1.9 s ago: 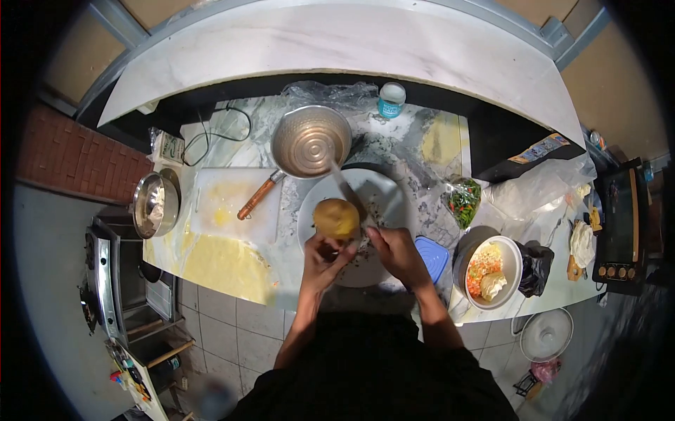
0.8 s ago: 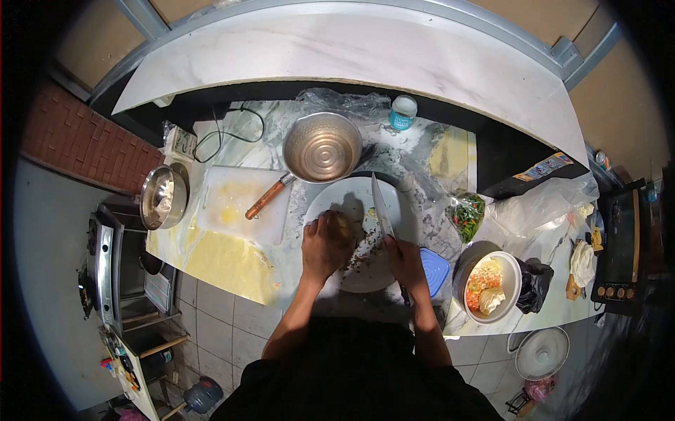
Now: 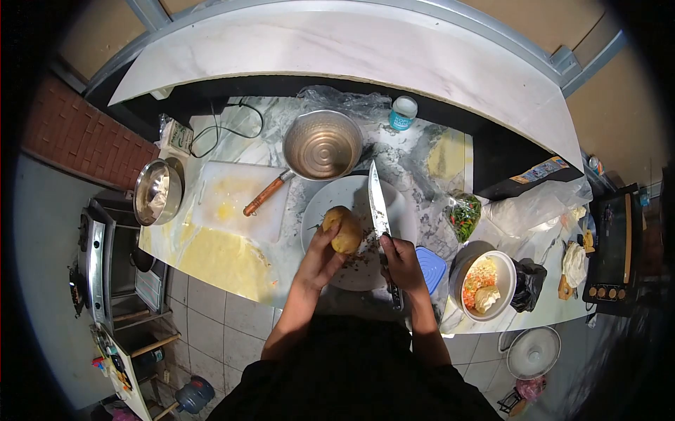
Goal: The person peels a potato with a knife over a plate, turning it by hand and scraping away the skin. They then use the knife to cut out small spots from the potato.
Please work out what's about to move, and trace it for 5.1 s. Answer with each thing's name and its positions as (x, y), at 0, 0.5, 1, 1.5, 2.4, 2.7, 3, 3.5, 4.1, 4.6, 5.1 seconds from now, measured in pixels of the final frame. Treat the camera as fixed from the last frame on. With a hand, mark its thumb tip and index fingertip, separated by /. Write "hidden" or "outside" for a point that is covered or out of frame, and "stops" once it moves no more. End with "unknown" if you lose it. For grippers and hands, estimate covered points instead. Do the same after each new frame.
yellow potato: (344, 229) (348, 234) (346, 237) (348, 246) (352, 251) (354, 251) (354, 251) (355, 253) (355, 255) (354, 251) (354, 246)
large kitchen knife: (381, 223) (376, 218) (384, 217) (347, 225) (347, 230) (357, 216) (346, 237) (356, 228) (361, 216) (344, 231) (345, 237)
left hand: (337, 230)/(345, 216) (344, 225)/(339, 213) (326, 219)/(352, 216) (331, 224)/(354, 225) (335, 228)/(350, 227) (339, 232)/(351, 233) (334, 232)/(349, 233) (342, 231)/(357, 236) (342, 235)/(358, 242) (336, 232)/(355, 233) (336, 231)/(349, 228)
right hand: (382, 237)/(382, 259) (376, 237)/(378, 254) (385, 236)/(388, 255) (358, 245)/(366, 251) (361, 248)/(368, 256) (368, 239)/(372, 248) (359, 255)/(366, 264) (371, 247)/(378, 260) (371, 238)/(376, 248) (361, 254)/(370, 265) (358, 257)/(366, 267)

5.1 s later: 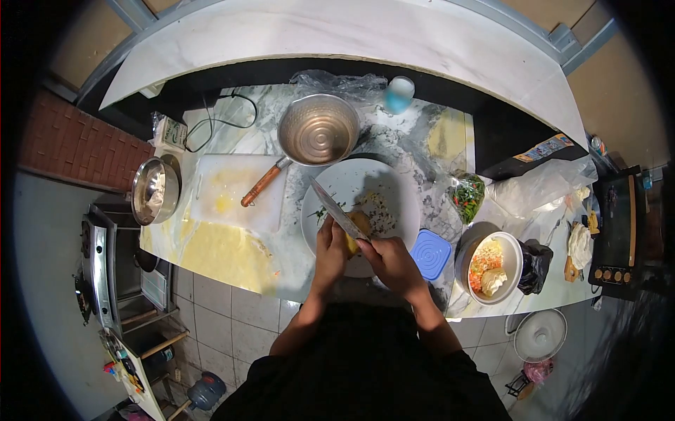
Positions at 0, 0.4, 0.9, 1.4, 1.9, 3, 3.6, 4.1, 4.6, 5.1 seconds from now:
yellow potato: (355, 232) (347, 230) (331, 213) (295, 194) (286, 195) (242, 192) (258, 190) (296, 172) (308, 166) (306, 157)
large kitchen knife: (346, 223) (356, 221) (374, 246) (371, 231) (385, 231) (388, 237) (401, 239) (421, 211) (424, 201) (416, 197)
left hand: (336, 217)/(349, 213) (327, 214)/(342, 218) (313, 203)/(325, 193) (331, 218)/(291, 161) (323, 224)/(280, 155) (287, 219)/(240, 146) (297, 215)/(259, 144) (334, 185)/(307, 137) (349, 172)/(328, 139) (346, 165)/(307, 125)
right hand: (360, 243)/(368, 252) (372, 244)/(383, 253) (395, 266)/(406, 270) (410, 258)/(422, 257) (446, 261)/(450, 266) (458, 269)/(463, 284) (462, 262)/(471, 287) (465, 236)/(474, 255) (459, 237)/(463, 244) (452, 231)/(456, 239)

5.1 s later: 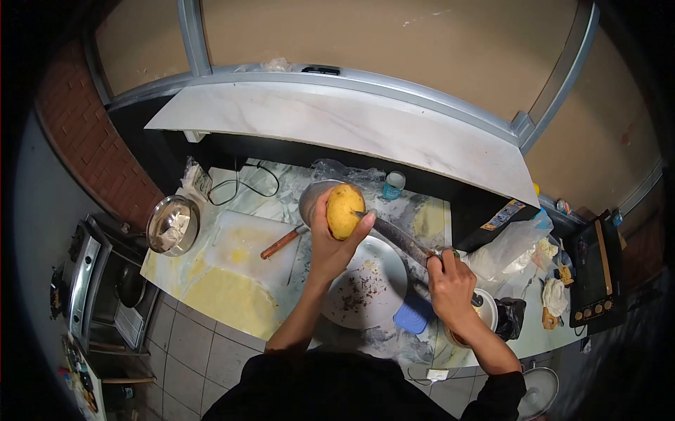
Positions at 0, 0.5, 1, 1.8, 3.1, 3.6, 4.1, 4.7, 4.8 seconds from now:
yellow potato: (345, 210) (349, 214) (357, 215) (355, 214) (362, 223) (359, 247) (376, 283) (347, 292) (344, 289)
large kitchen knife: (408, 245) (412, 243) (409, 246) (406, 246) (400, 255) (393, 276) (407, 285) (386, 300) (385, 302)
left hand: (371, 216)/(345, 192) (374, 225)/(355, 197) (381, 224)/(364, 202) (380, 215)/(361, 201) (393, 233)/(356, 201) (386, 244)/(356, 227) (398, 278)/(363, 262) (372, 295)/(348, 274) (367, 292)/(343, 272)
right hand: (433, 267)/(437, 271) (441, 261)/(447, 265) (436, 266)/(441, 271) (429, 271)/(432, 272) (421, 280)/(424, 283) (409, 300)/(414, 301) (422, 316)/(426, 314) (408, 319)/(413, 319) (410, 317)/(413, 317)

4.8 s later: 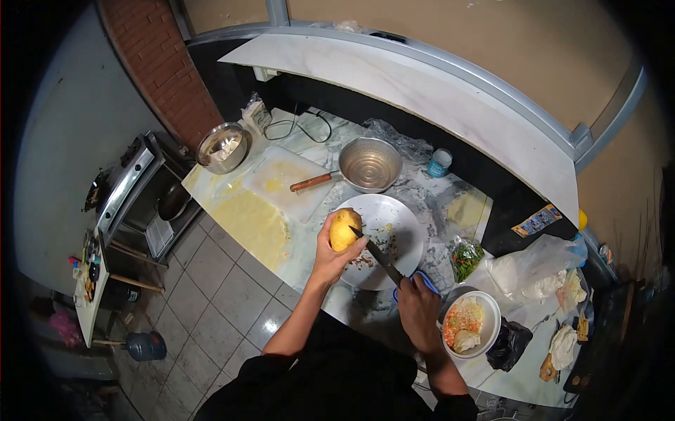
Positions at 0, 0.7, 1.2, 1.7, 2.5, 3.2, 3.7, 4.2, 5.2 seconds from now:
yellow potato: (345, 229) (352, 218) (349, 211) (352, 211) (355, 212) (358, 217) (360, 218) stops
large kitchen knife: (384, 262) (398, 252) (396, 243) (396, 246) (404, 242) (415, 246) (419, 247) (422, 250) (428, 254)
left hand: (366, 240)/(351, 214) (370, 225)/(360, 200) (372, 215)/(355, 193) (371, 219)/(362, 190) (377, 221)/(357, 186) (385, 232)/(368, 198) (386, 236)/(369, 201) (388, 237)/(376, 207) (388, 243)/(376, 207)
right hand: (403, 288)/(406, 289) (422, 279)/(422, 280) (418, 277)/(418, 274) (419, 276)/(419, 274) (426, 268)/(428, 273) (444, 266)/(449, 269) (451, 265)/(457, 273) (457, 271)/(459, 274) (464, 268)/(469, 276)

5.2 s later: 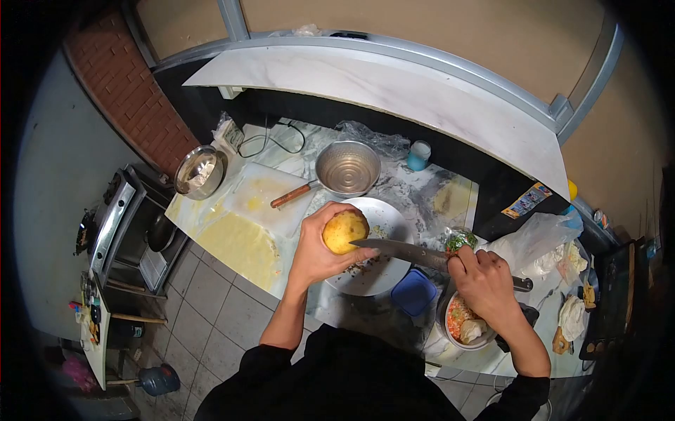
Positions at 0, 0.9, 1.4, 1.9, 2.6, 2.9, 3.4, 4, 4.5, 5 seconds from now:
yellow potato: (345, 232) (346, 233) (346, 234) (347, 234) (347, 228) (344, 222) (350, 221) (352, 221) stops
large kitchen knife: (418, 255) (419, 253) (423, 253) (426, 252) (419, 243) (420, 247) (412, 253) (412, 251) (412, 245) (409, 240)
left hand: (374, 251)/(357, 215) (374, 253)/(361, 221) (371, 249)/(363, 223) (371, 247)/(365, 230) (374, 233)/(364, 211) (379, 236)/(355, 203) (378, 241)/(356, 202) (377, 229)/(351, 198) (379, 221)/(354, 199) (376, 214)/(357, 203)
right hand: (458, 264)/(464, 271) (460, 266)/(465, 269) (463, 268)/(467, 270) (465, 269)/(469, 268) (456, 269)/(462, 273) (458, 270)/(464, 274) (446, 278)/(450, 279) (447, 277)/(449, 278) (442, 272)/(445, 275) (437, 267)/(440, 275)

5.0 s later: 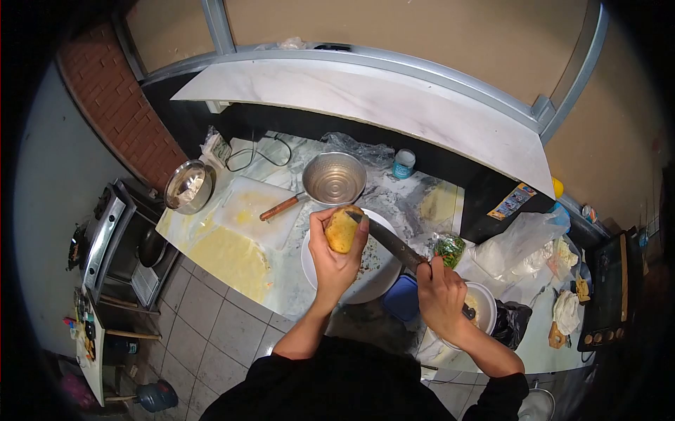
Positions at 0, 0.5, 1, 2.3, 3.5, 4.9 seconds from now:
yellow potato: (343, 228) (334, 227) (333, 232) (330, 261) (347, 277) (354, 276)
large kitchen knife: (397, 246) (389, 250) (383, 250) (363, 263) (349, 257) (358, 259)
left hand: (362, 223)/(344, 213) (360, 229)/(331, 211) (358, 225)/(329, 216) (347, 271)/(328, 244) (333, 262)/(354, 267) (341, 261)/(353, 272)
right hand: (425, 271)/(428, 279) (423, 282)/(424, 282) (410, 282)/(412, 279) (373, 286)/(385, 295) (358, 279)/(364, 284) (366, 268)/(369, 277)

